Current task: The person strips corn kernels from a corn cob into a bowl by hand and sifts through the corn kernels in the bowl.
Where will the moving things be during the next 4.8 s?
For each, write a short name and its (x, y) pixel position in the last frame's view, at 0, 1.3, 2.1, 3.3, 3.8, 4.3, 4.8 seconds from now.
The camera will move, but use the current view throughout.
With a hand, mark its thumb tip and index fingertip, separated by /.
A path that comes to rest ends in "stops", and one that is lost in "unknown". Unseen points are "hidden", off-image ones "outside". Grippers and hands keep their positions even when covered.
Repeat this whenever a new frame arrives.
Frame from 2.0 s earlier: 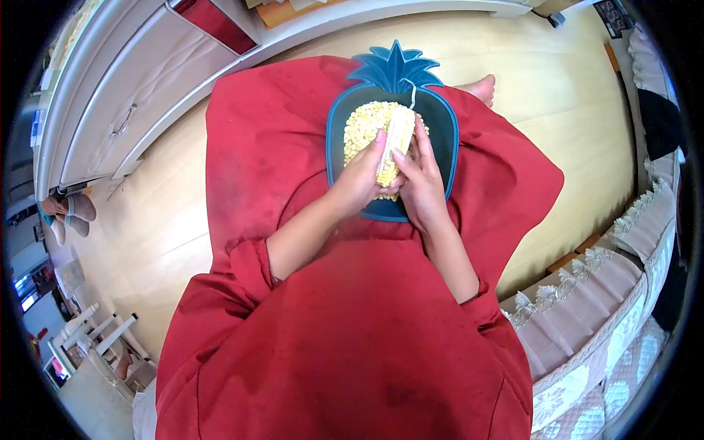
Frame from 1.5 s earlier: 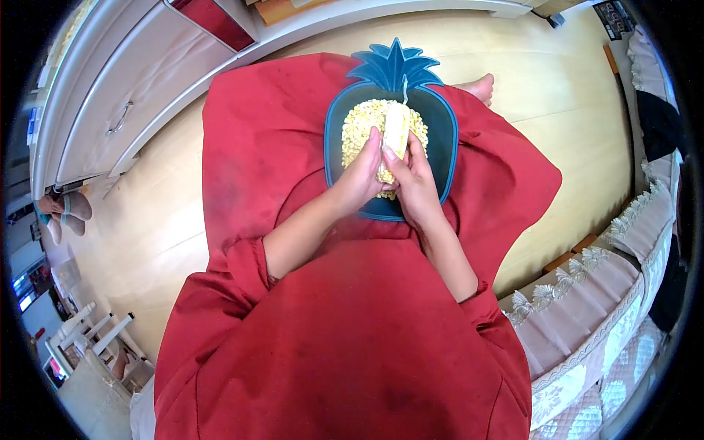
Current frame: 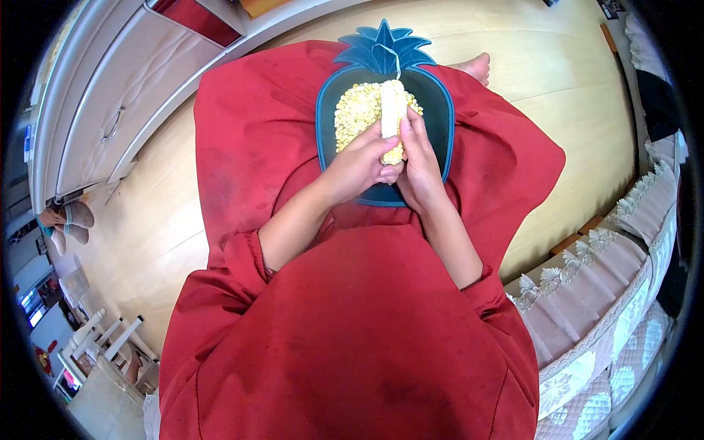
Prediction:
right hand: (405, 120)/(397, 106) (408, 121)/(401, 104) (411, 118)/(395, 103) (419, 118)/(401, 105) stops

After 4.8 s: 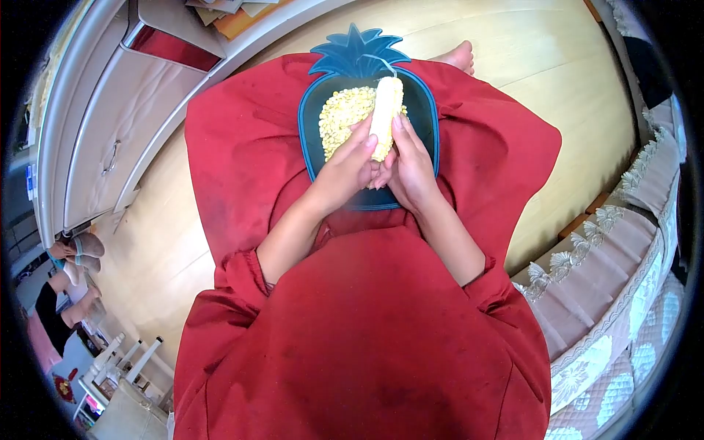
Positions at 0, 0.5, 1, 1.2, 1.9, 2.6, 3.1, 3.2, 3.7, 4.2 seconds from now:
left hand: (373, 138)/(385, 111) (378, 157)/(388, 113) (375, 147)/(383, 112) (369, 136)/(385, 106) (362, 144)/(380, 110) (374, 140)/(377, 108) (366, 143)/(391, 127) (369, 147)/(392, 131) (386, 158)/(389, 128) (390, 160)/(389, 122)
right hand: (401, 118)/(374, 113) (399, 120)/(374, 114) (399, 116)/(373, 109) (402, 118)/(374, 111) (408, 113)/(375, 109) (404, 113)/(389, 97) (396, 115)/(373, 105) (394, 116)/(370, 107) (395, 118)/(365, 106) (395, 120)/(365, 119)

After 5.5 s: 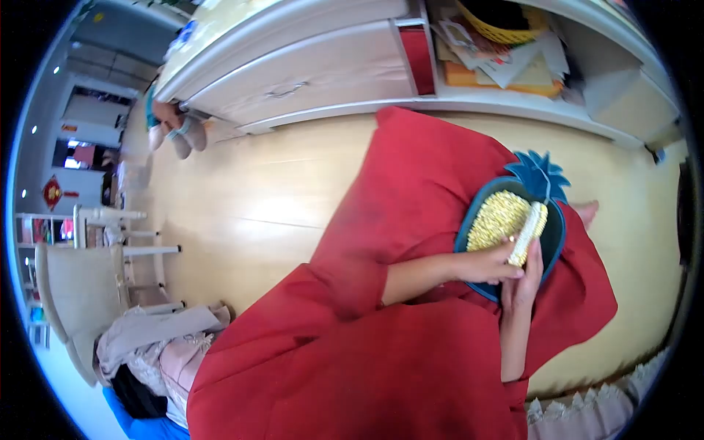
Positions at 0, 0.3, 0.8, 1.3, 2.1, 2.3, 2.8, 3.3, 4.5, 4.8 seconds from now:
left hand: (521, 271)/(529, 247) (516, 269)/(516, 268) (514, 273)/(527, 250) (506, 278)/(526, 263) (509, 279)/(522, 269) (518, 278)/(523, 270) (518, 256)/(526, 245) (523, 252)/(527, 250) (510, 230)/(517, 242) (518, 234)/(520, 253)
right hand: (537, 242)/(525, 231) (540, 241)/(521, 232) (537, 241)/(520, 227) (533, 240)/(520, 229) (535, 242)/(518, 229) (537, 239)/(522, 230) (540, 240)/(521, 228) (538, 237)/(526, 229) (521, 238)/(523, 217) (528, 241)/(526, 218)

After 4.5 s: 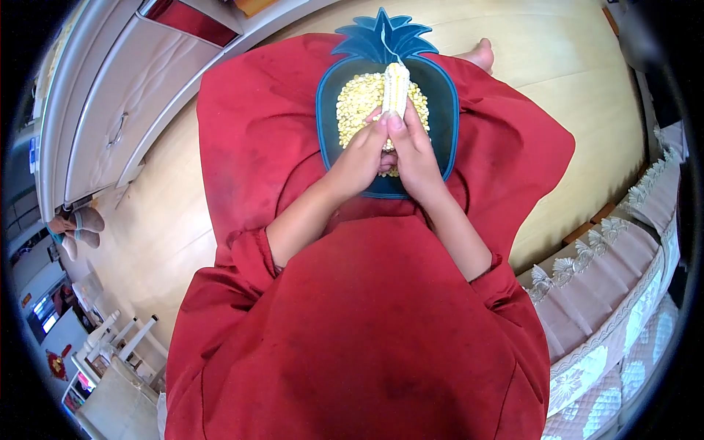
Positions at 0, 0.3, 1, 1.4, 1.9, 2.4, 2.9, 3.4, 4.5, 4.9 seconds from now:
corn cob: (394, 103) (391, 104) (387, 104) (388, 105) (386, 104) (386, 103) (391, 107) (405, 110) (398, 124) (388, 107)
left hand: (377, 113)/(401, 121) (385, 113)/(406, 132) (376, 112)/(403, 135) (389, 115)/(415, 133) (372, 106)/(405, 129) (406, 143)/(411, 143) (395, 133)/(403, 146) (398, 125)/(397, 117) (392, 114)/(383, 82) (386, 110)/(392, 106)
right hand: (392, 115)/(389, 92) (403, 114)/(393, 91) (401, 115)/(392, 88) (409, 108)/(388, 89) (394, 119)/(391, 92) (415, 106)/(389, 87) (409, 109)/(386, 94) (414, 108)/(391, 95) (421, 108)/(388, 104) (398, 114)/(384, 104)

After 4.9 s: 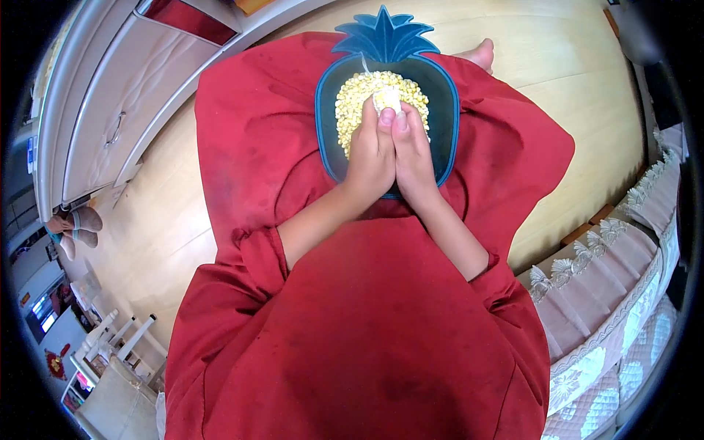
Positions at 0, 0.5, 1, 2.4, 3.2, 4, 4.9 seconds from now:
corn cob: (388, 108) (399, 120) (395, 115) (392, 128) (387, 113) (394, 112) (373, 116)
left hand: (386, 110)/(392, 106) (385, 109)/(380, 81) (394, 110)/(391, 82) (374, 98)/(385, 84) (395, 112)/(386, 90) (390, 116)/(394, 98) (374, 107)/(387, 102)
right hand: (398, 114)/(384, 104) (424, 110)/(395, 104) (424, 110)/(396, 104) (414, 108)/(396, 94) (406, 115)/(388, 92) (396, 115)/(385, 103) (400, 113)/(374, 100)

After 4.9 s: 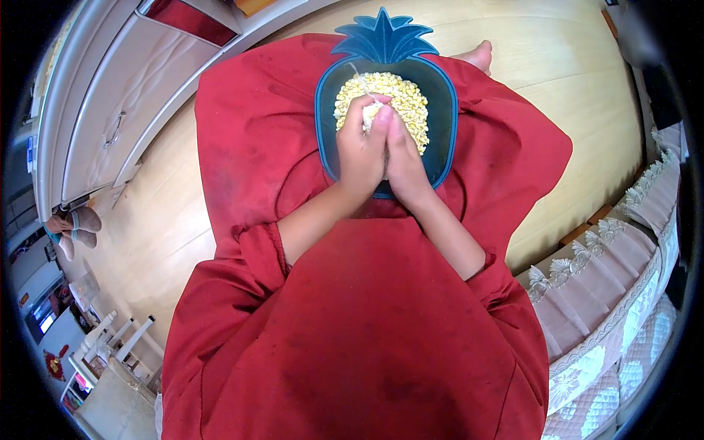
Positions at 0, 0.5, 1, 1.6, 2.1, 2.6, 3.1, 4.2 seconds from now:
corn cob: (372, 117) (385, 139) (379, 124) (391, 146) (397, 153) (389, 143) (394, 156) (384, 143)
left hand: (373, 107)/(386, 103) (367, 111)/(389, 107) (351, 104)/(380, 96) (370, 114)/(390, 95) (392, 120)/(406, 110) (377, 107)/(399, 109) (387, 127)/(409, 114) (378, 110)/(396, 113)
right hand: (399, 114)/(373, 101) (396, 113)/(374, 112) (373, 123)/(369, 97) (403, 112)/(382, 109) (415, 111)/(388, 116) (406, 113)/(376, 111) (413, 111)/(392, 113) (393, 118)/(380, 104)

